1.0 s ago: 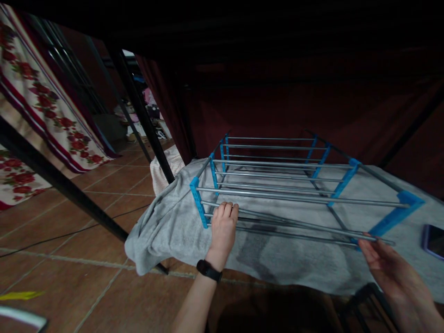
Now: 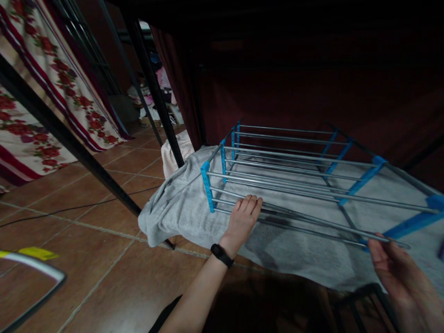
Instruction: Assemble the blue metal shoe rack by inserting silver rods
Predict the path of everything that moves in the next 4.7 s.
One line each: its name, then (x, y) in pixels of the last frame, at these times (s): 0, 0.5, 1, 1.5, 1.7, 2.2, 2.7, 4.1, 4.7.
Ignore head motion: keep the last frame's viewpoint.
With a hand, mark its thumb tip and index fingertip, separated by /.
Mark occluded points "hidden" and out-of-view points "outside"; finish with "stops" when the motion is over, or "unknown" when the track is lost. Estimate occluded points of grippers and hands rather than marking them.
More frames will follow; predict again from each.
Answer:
blue and silver shoe rack: (288, 180) (288, 180) (288, 180) (288, 180) (288, 180) (288, 180) (292, 178) (298, 174) (302, 175)
silver rod: (295, 215) (293, 212) (290, 208) (300, 208) (300, 209) (307, 202) (304, 201) (311, 199) (310, 201)
left hand: (254, 213)/(262, 201) (263, 218)/(274, 206) (260, 213)/(273, 200) (314, 230)/(336, 222) (380, 232)/(385, 221) (411, 229)/(400, 223) (411, 227)/(401, 225) (407, 221)/(402, 221) (401, 220)/(399, 222)
right hand: (386, 247)/(397, 244) (383, 242)/(390, 246) (391, 240)/(395, 247) (410, 236)/(402, 239) (419, 236)/(407, 238) (410, 229)/(394, 222) (408, 232)/(415, 220) (407, 226)/(400, 216) (407, 227)/(399, 215)

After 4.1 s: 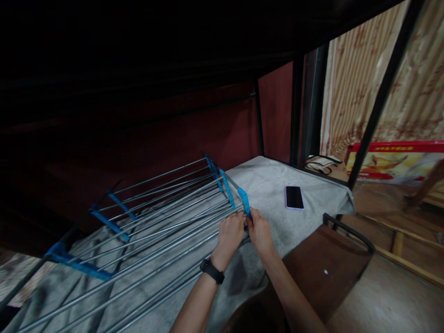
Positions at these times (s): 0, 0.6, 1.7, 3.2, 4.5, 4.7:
blue and silver shoe rack: (160, 236) (163, 234) (171, 231) (163, 238) stops
silver rod: (173, 258) (177, 259) (179, 260) stops
left hand: (244, 219)/(246, 217) (244, 218)/(246, 218) (187, 265)/(195, 256) outside outside outside
right hand: (250, 219)/(246, 212) (250, 219)/(245, 212) (230, 236)/(230, 234) (216, 244)/(225, 241) (207, 249)/(214, 246) (207, 249)/(214, 247)

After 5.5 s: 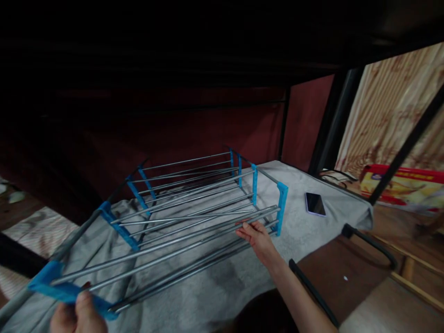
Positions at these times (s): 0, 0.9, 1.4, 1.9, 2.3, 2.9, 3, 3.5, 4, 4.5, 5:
silver rod: (205, 242) (207, 240) (205, 235) (207, 233) (208, 234) (207, 234) (206, 235) (206, 235) (204, 238) (203, 240) (209, 237)
right hand: (246, 224)/(245, 225) (259, 214)/(260, 221) (264, 210)/(260, 214) (269, 205)/(266, 210) (272, 205)/(269, 210) (277, 205)/(281, 211) (277, 205)/(283, 210) (275, 205)/(281, 203) (273, 205)/(281, 205) (275, 206)/(281, 205) (291, 198)/(288, 190)

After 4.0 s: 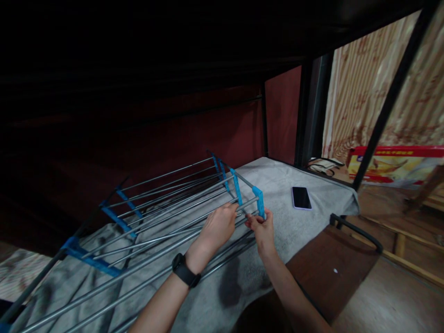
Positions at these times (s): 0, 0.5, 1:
right hand: (249, 214)/(259, 210) (250, 215)/(259, 210) (265, 203)/(265, 194)

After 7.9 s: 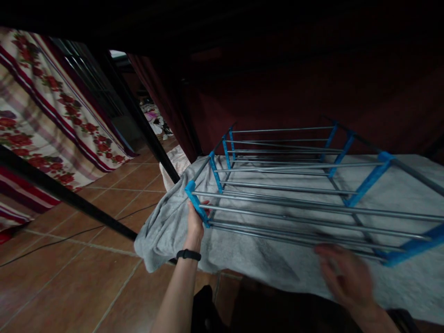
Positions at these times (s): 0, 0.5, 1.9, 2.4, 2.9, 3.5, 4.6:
blue and silver shoe rack: (288, 183) (284, 185) (277, 183) (282, 184) (285, 185) (286, 186) hidden
silver rod: (291, 235) (290, 235) (281, 234) (285, 234) (289, 233) stops
left hand: (190, 202)/(207, 204) (197, 205)/(210, 212) (204, 205)/(209, 206) (199, 208)/(205, 210) (205, 210)/(212, 214) (203, 209)/(213, 212) unknown
right hand: (309, 261)/(297, 249) (292, 241)/(278, 230) (282, 246)/(272, 235) (284, 246)/(271, 234) (286, 245)/(271, 233) (285, 245)/(270, 235) (275, 237)/(266, 227)

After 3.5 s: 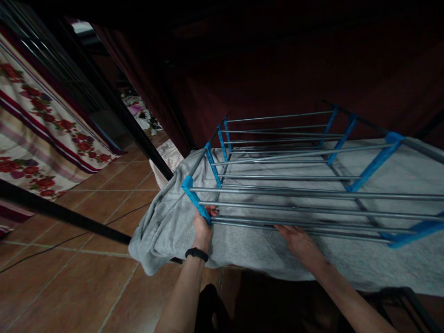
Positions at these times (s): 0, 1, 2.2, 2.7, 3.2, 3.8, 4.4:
blue and silver shoe rack: (288, 176) hidden (289, 174) (290, 174) (290, 174) (289, 174) (276, 173)
silver rod: (293, 225) (296, 225) (295, 220) (296, 221) (295, 222) (295, 222) (283, 220)
right hand: (289, 236)/(274, 227) (279, 229)/(269, 220) (276, 224)/(270, 218) (276, 224)/(269, 216) (269, 232)/(263, 229) stops

